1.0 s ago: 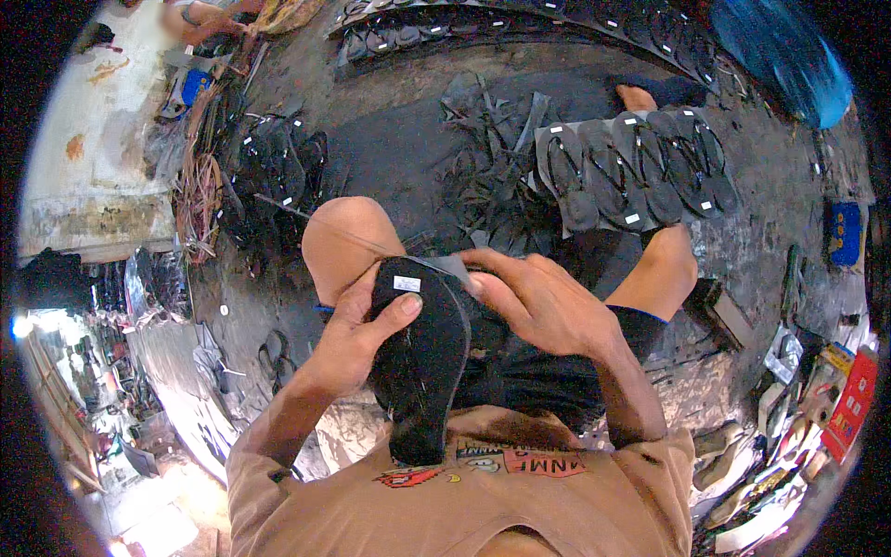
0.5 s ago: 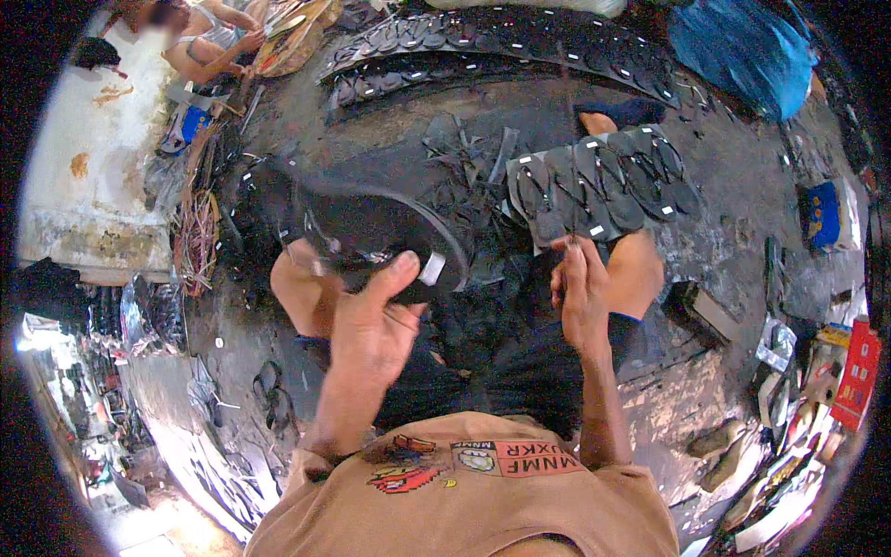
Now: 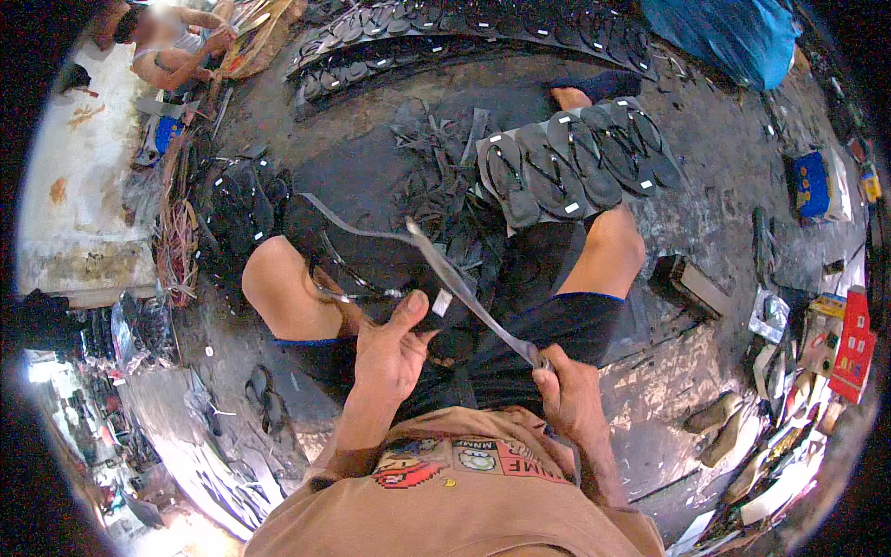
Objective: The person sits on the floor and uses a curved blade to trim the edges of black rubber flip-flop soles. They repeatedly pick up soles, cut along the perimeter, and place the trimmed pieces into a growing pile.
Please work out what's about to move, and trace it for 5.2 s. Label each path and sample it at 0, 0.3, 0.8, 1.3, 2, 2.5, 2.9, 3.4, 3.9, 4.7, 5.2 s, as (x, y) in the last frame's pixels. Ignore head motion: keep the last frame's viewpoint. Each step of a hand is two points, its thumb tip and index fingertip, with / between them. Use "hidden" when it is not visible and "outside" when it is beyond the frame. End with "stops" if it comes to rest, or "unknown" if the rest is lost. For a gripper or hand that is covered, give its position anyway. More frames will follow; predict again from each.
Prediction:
long curved knife: (480, 309) (409, 275) (693, 260) (594, 228) (499, 221) (490, 209) (493, 184) (499, 142) (507, 80) (421, 300) (451, 298)
black rubber flip-flop: (373, 265) (380, 291) (257, 200) stops
black rubber flip-flop: (508, 181) (508, 181) (508, 181) (492, 164) (479, 147) (478, 156) (476, 159) (484, 156) (453, 250) (341, 344) (318, 277)
rubber sheet with attached flip-flops: (590, 160) (590, 160) (590, 160) (582, 156) (561, 161) (563, 165) (564, 165) (564, 168) (577, 161) stops
left hand: (414, 297)/(393, 272) (425, 333)/(399, 288) (240, 186)/(256, 171) (510, 177)/(498, 193) (480, 168)/(476, 179) (481, 173)/(475, 182) (474, 171)/(474, 190) (480, 171)/(477, 185) (397, 247)/(381, 223) (369, 294)/(370, 281) (293, 256)/(306, 244)
right hand: (529, 370)/(540, 364) (484, 324)/(496, 324) (682, 301)/(652, 306) (564, 286)/(565, 279) (501, 252)/(505, 274) (493, 235)/(498, 246) (481, 216)/(487, 200) (487, 184)/(495, 184) (451, 181)/(458, 178) (480, 367)/(488, 357) (451, 198)/(443, 194)

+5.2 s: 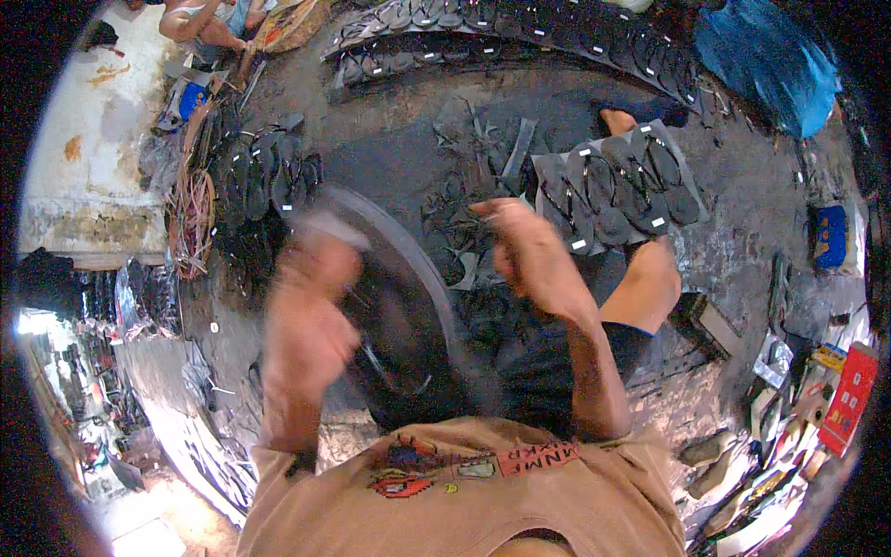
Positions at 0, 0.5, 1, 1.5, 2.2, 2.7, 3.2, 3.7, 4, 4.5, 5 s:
long curved knife: (488, 316) (522, 318) (453, 246) (489, 318) (383, 222) (452, 147) (462, 308) (612, 91) (563, 165) (480, 281) (755, 331)
black rubber flip-flop: (387, 306) (414, 224) (420, 273) (409, 288) (398, 296) (419, 346) (414, 372) (350, 200) (400, 223) (403, 262) (276, 189)
left hand: (336, 261)/(349, 247) (455, 250)/(453, 236) (471, 325)/(442, 277) (431, 338)/(419, 314) (420, 350)/(415, 327) (411, 297)/(387, 246) (407, 296)/(418, 283) (304, 224)/(303, 211) (439, 237)/(435, 224) (466, 319)/(457, 285) (437, 170)/(428, 173)
right hand: (508, 219)/(496, 211) (551, 412)/(546, 403) (525, 333)/(536, 330) (507, 357)/(510, 359) (441, 277)/(446, 276) (434, 283)/(443, 265) (516, 377)/(525, 364) (594, 205)/(573, 191) (575, 350)/(562, 335) (537, 355)/(548, 354) (731, 358)/(707, 353)

